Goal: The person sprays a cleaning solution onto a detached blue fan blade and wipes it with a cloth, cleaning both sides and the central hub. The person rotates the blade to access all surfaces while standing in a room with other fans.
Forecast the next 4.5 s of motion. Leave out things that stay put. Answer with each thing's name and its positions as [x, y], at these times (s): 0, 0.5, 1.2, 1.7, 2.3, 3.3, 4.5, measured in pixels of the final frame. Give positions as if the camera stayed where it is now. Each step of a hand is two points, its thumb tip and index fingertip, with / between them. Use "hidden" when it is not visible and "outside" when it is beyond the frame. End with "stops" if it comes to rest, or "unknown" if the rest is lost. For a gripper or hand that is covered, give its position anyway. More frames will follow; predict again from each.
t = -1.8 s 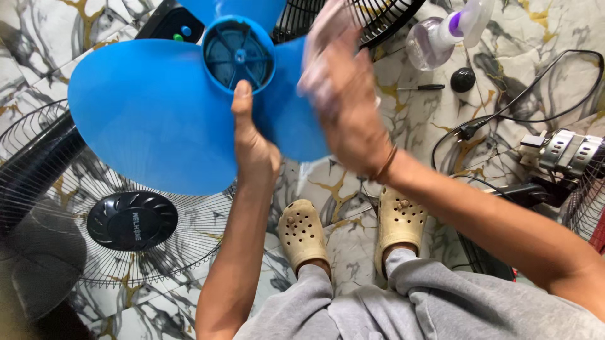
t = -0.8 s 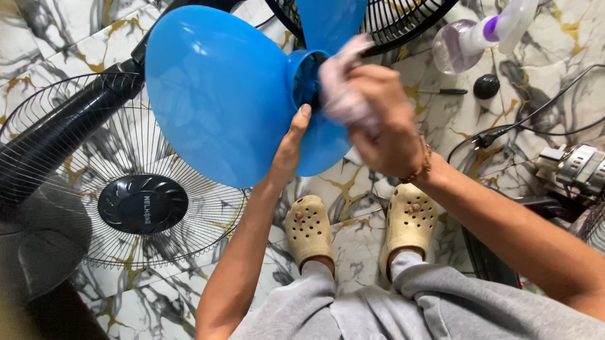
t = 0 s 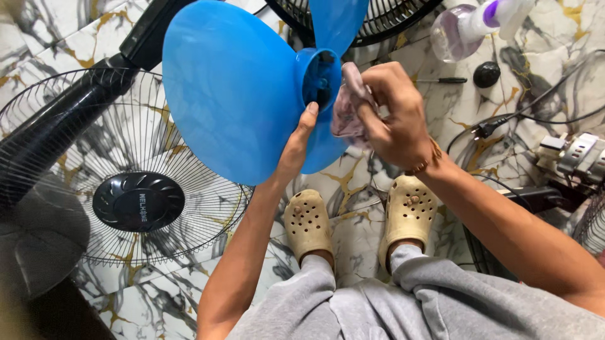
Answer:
blue three-blade fan propeller: [320, 82] [332, 78] [330, 80] [340, 71] [348, 80] [334, 84] [340, 90]
pink cloth: [352, 107] [336, 140] [352, 96] [341, 153] [347, 151] [376, 94] [375, 105]
left hand: [316, 105]/[313, 107] [325, 112]/[322, 115] [326, 109]/[318, 115] [332, 100]/[326, 104] [336, 104]/[335, 100] [324, 109]/[319, 108] [329, 111]/[324, 110]
right hand: [358, 98]/[356, 84] [340, 121]/[329, 102] [349, 117]/[335, 98] [345, 119]/[336, 94] [350, 119]/[342, 116] [352, 111]/[348, 92] [348, 114]/[339, 103]

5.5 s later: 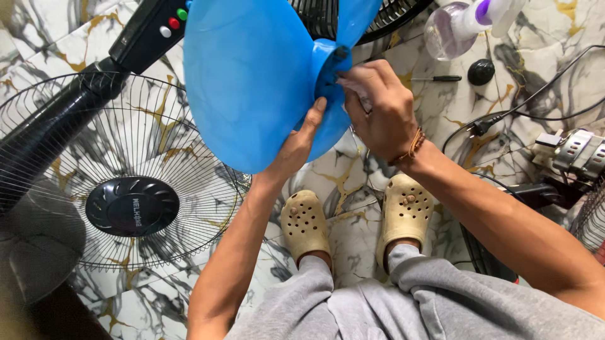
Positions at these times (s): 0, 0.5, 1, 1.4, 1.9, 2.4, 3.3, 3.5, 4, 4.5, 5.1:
blue three-blade fan propeller: [330, 70] [322, 76] [321, 72] [329, 79] [325, 86] [314, 114] [315, 60] [320, 65] [307, 89] [307, 86] [304, 83]
pink cloth: [357, 92] [334, 150] [343, 135] [343, 134] [332, 144] [380, 142] [375, 130] [379, 132] [373, 136] [335, 113] [337, 102]
left hand: [323, 102]/[314, 101] [306, 101]/[311, 107] [304, 96]/[310, 104] [293, 100]/[308, 89] [311, 113]/[311, 117] [281, 94]/[294, 102] [275, 127]/[266, 121] [294, 116]/[285, 99] [293, 113]/[289, 103] [298, 110]/[299, 103] [300, 105]/[297, 108]
right hand: [347, 89]/[342, 75] [337, 104]/[328, 104] [336, 96]/[326, 96] [345, 111]/[340, 81] [332, 125]/[317, 110] [390, 63]/[406, 93] [351, 89]/[355, 89] [351, 91]/[351, 94] [340, 110]/[343, 106] [326, 117]/[320, 103] [326, 116]/[315, 94]

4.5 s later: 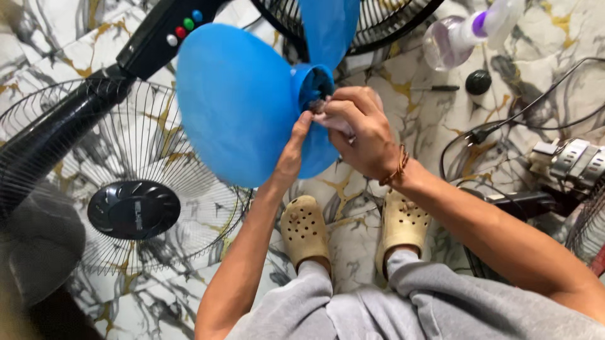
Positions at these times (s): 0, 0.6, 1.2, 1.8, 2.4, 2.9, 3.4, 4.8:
blue three-blade fan propeller: [313, 92] [310, 89] [326, 80] [324, 78] [331, 78] [321, 88] [316, 82] [328, 82]
pink cloth: [340, 118] [342, 107] [330, 133] [366, 123] [340, 157] [351, 114] [353, 157] [333, 161]
left hand: [304, 115]/[304, 108] [306, 110]/[302, 113] [321, 115]/[315, 128] [311, 108]/[309, 103] [321, 111]/[316, 120] [313, 111]/[310, 114] [312, 108]/[308, 120] [313, 112]/[312, 112]
right hand: [331, 122]/[326, 108] [331, 121]/[321, 100] [335, 119]/[322, 101] [370, 100]/[357, 96] [329, 122]/[324, 112] [341, 116]/[341, 96] [350, 113]/[342, 112] [340, 112]/[323, 109]

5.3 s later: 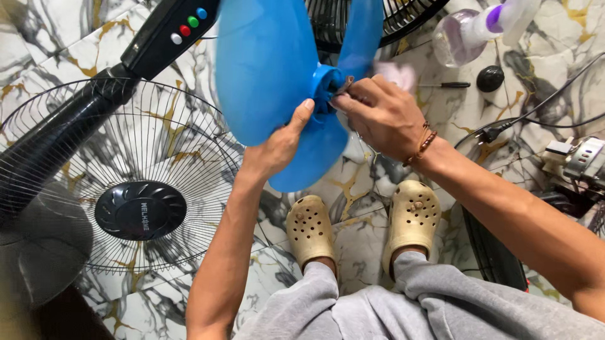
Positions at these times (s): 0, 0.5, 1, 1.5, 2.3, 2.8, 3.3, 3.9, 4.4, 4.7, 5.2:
blue three-blade fan propeller: [326, 91] [325, 90] [327, 84] [339, 86] [326, 78] [328, 86] [328, 86] [326, 87] [328, 104] [328, 106] [315, 73]
pink cloth: [383, 80] [353, 141] [341, 95] [354, 121] [340, 128] [367, 103] [349, 118] [380, 135] [350, 81] [358, 85] [369, 80]
left hand: [310, 104]/[307, 100] [310, 107]/[306, 109] [312, 104]/[309, 107] [309, 117]/[316, 104] [312, 108]/[308, 109] [313, 112]/[310, 117] [315, 117]/[313, 117] [307, 114]/[309, 115] [308, 111]/[307, 111] [309, 109]/[309, 113] [293, 91]/[296, 87]
right hand: [350, 113]/[333, 100] [348, 120]/[342, 129] [340, 112]/[333, 93] [352, 112]/[347, 103] [340, 121]/[333, 107] [345, 113]/[340, 95] [343, 121]/[333, 108] [377, 99]/[366, 105] [360, 101]/[339, 87] [354, 116]/[341, 103] [378, 78]/[411, 43]

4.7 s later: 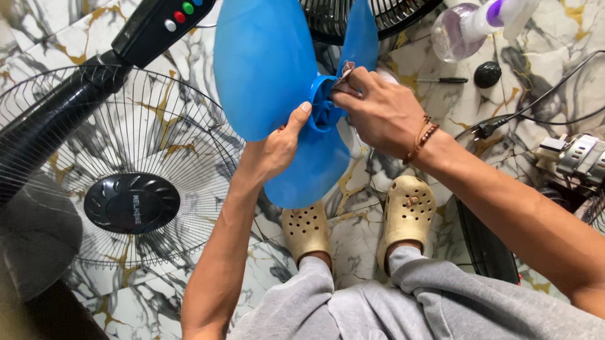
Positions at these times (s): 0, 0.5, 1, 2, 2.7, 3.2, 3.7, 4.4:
blue three-blade fan propeller: [326, 103] [314, 69] [286, 53] [307, 68] [327, 130] [311, 120] [334, 151] [344, 143]
pink cloth: [357, 81] [370, 77] [326, 118] [343, 99] [340, 74] [385, 42] [305, 70] [340, 51]
left hand: [308, 105]/[307, 110] [291, 87]/[294, 82] [269, 90]/[280, 81] [291, 116]/[285, 95] [294, 128]/[301, 125] [273, 122]/[294, 125] [318, 135]/[314, 101] [317, 143]/[313, 130]
right hand: [353, 113]/[339, 100] [378, 75]/[413, 40] [311, 173]/[323, 120] [329, 152]/[344, 104] [347, 87]/[344, 65] [390, 67]/[385, 51] [299, 124]/[278, 99] [348, 81]/[333, 57]

